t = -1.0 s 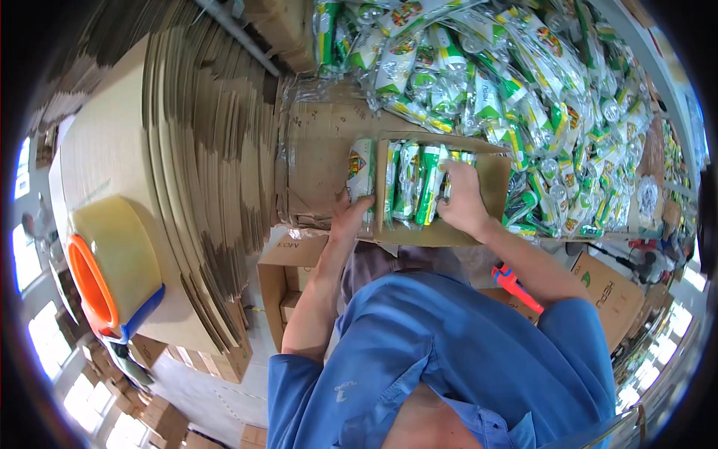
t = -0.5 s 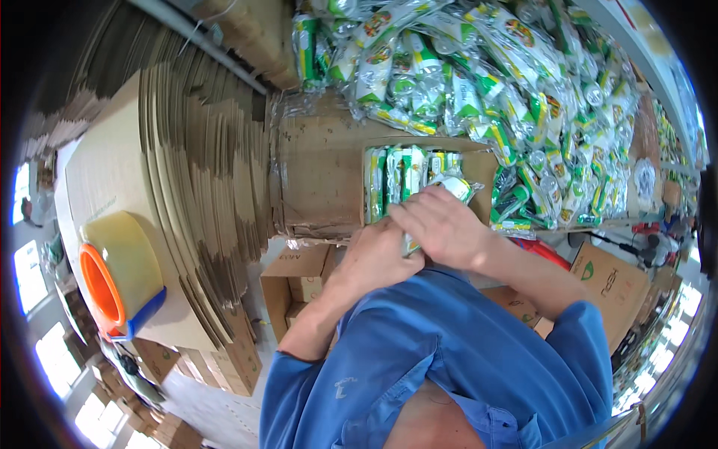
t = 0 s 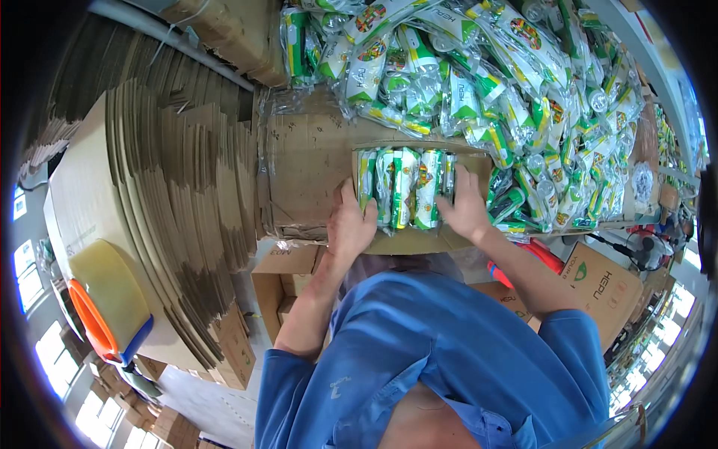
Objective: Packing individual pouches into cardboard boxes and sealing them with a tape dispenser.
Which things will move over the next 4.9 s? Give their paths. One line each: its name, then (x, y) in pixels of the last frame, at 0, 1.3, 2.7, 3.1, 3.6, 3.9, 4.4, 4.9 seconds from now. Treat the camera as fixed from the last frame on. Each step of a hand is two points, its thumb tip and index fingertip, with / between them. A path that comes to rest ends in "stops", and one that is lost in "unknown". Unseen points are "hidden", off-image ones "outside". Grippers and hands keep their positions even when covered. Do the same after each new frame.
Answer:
small cardboard box: (417, 196) (417, 196) (417, 196) (417, 196) (417, 196) (417, 196) (413, 196) (397, 206)
green and white pouch: hidden (483, 220) (448, 197) (442, 189) (443, 185) (436, 173) (436, 173) hidden
left hand: (370, 203)/(347, 181) (451, 214)/(428, 196) (428, 183)/(413, 166) (421, 189)/(410, 176) (440, 200)/(438, 182) (459, 212)/(461, 174) (459, 202)/(459, 172) (404, 223)/(415, 183)
right hand: (436, 201)/(433, 183) (476, 221)/(478, 212) (443, 194)/(463, 162) (432, 195)/(442, 166) (432, 210)/(429, 181) (519, 213)/(520, 198) (480, 180)/(477, 166) (418, 217)/(424, 184)

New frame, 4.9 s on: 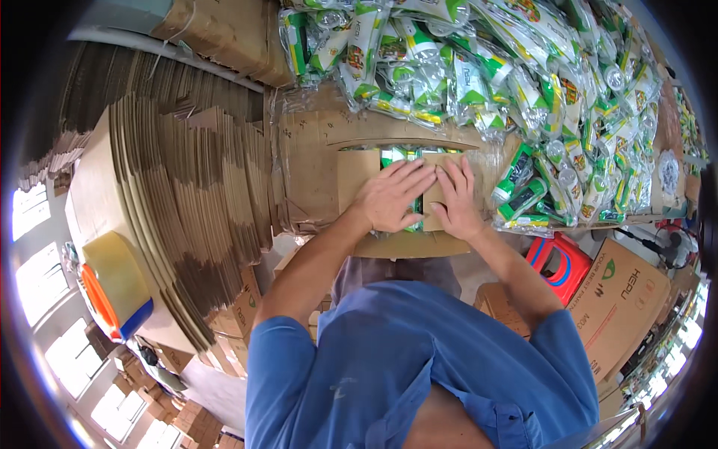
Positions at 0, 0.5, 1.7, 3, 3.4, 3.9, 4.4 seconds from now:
small cardboard box: (408, 193) (406, 186) (404, 192) (396, 173) (407, 185) (405, 185) (400, 187)
orange and blue tape dispenser: (114, 287) (114, 287) (122, 297) (388, 186) (507, 199) (500, 177) (463, 125)
left hand: (418, 212)/(428, 169) (422, 215)/(438, 173) (427, 201)/(400, 173) (338, 176)/(333, 180) (338, 176)/(335, 172) (478, 230)/(475, 224) (402, 193)/(387, 209)
right hand: (434, 206)/(439, 171) (397, 123)/(407, 128) (131, 317)/(88, 296) (380, 188)/(411, 182) (508, 202)/(518, 195) (499, 177)/(518, 176) (477, 106)/(469, 110)

